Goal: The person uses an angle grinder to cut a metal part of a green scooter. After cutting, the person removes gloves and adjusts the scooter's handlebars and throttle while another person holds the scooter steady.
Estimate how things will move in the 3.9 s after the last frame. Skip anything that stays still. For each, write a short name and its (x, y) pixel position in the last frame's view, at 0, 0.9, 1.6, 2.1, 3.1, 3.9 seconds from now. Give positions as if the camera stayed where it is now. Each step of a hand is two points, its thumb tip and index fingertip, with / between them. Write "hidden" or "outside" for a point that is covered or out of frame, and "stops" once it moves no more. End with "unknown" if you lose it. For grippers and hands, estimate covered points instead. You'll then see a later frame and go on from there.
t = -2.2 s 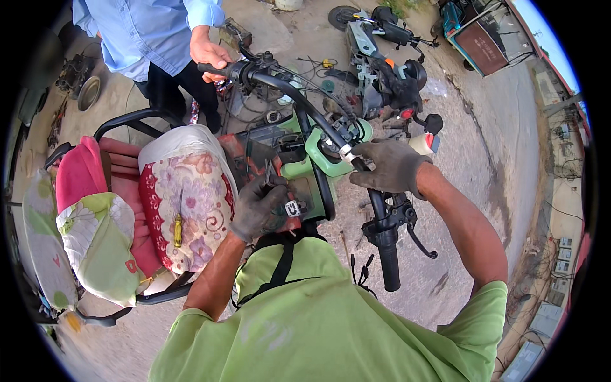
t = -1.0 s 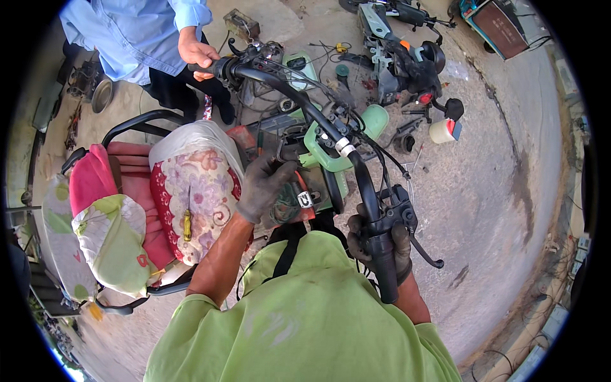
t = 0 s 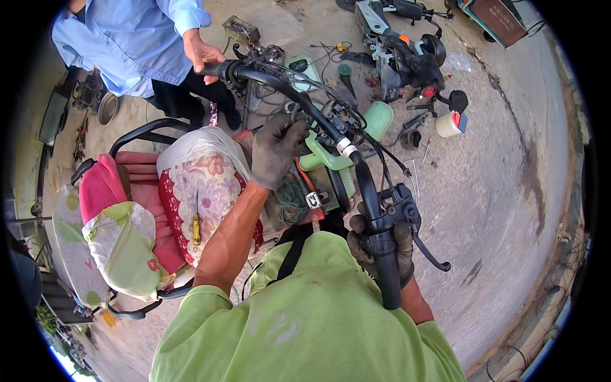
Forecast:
black scooter handlebar: (335, 136) (348, 132) (337, 133) stops
small metal hex key: (292, 118) hidden (290, 134) (293, 110) (300, 118) (295, 138)
left hand: (302, 127)/(303, 123) (300, 140)/(320, 127) (302, 135)/(308, 121) (310, 112)/(316, 129) (312, 125)/(305, 133) (304, 138)/(304, 132)
right hand: (411, 224)/(364, 204) (394, 217)/(354, 210) (414, 221)/(361, 204) (414, 221)/(361, 203) (408, 227)/(358, 202) (378, 242)/(343, 218)

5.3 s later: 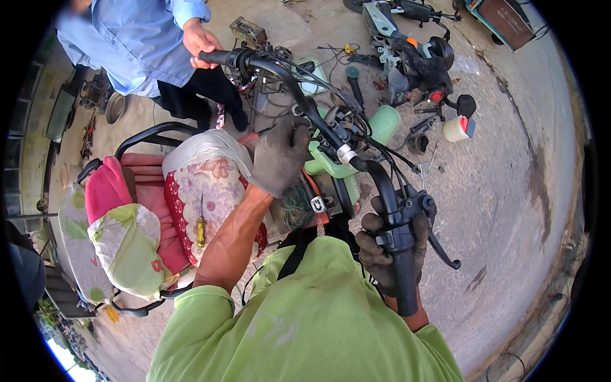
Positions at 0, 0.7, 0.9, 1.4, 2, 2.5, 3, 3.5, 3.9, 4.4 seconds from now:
small metal hex key: hidden hidden hidden (294, 141) hidden hidden hidden (287, 136) (299, 148) (303, 151)
left hand: (305, 131)/(302, 123) (311, 149)/(312, 134) (317, 148)/(316, 141) (300, 150)/(300, 134) (286, 143)/(305, 132) (276, 131)/(304, 124) (295, 118)/(305, 127) (300, 127)/(305, 135) (281, 128)/(305, 142) (293, 133)/(314, 149)

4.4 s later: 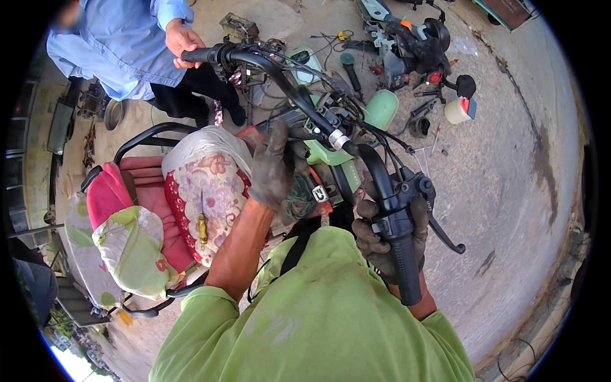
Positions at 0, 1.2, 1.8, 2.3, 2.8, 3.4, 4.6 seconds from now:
small metal hex key: (292, 139) (306, 142) (295, 146) (302, 145) (309, 144) (306, 141) hidden
left hand: (279, 123)/(304, 137) (318, 150)/(307, 132) (300, 153)/(306, 134) (297, 126)/(309, 135) (315, 147)/(320, 120) (305, 153)/(300, 147) (309, 148)/(321, 131)

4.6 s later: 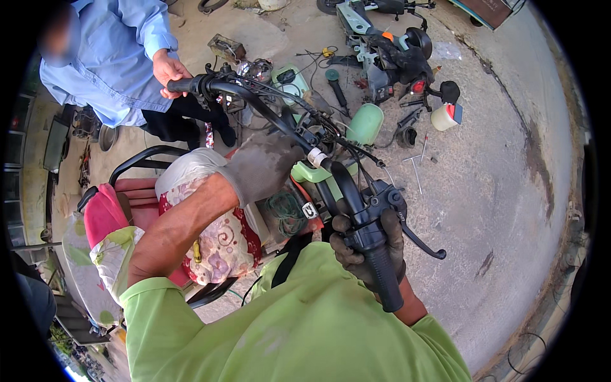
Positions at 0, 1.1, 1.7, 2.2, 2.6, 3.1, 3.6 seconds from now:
small metal hex key: hidden (281, 165) (266, 156) hidden hidden hidden (276, 150)
left hand: (290, 168)/(301, 151) (274, 178)/(283, 158) (278, 158)/(281, 161) (290, 180)/(297, 140) (286, 172)/(291, 150) (270, 162)/(286, 147) (287, 159)/(278, 163)

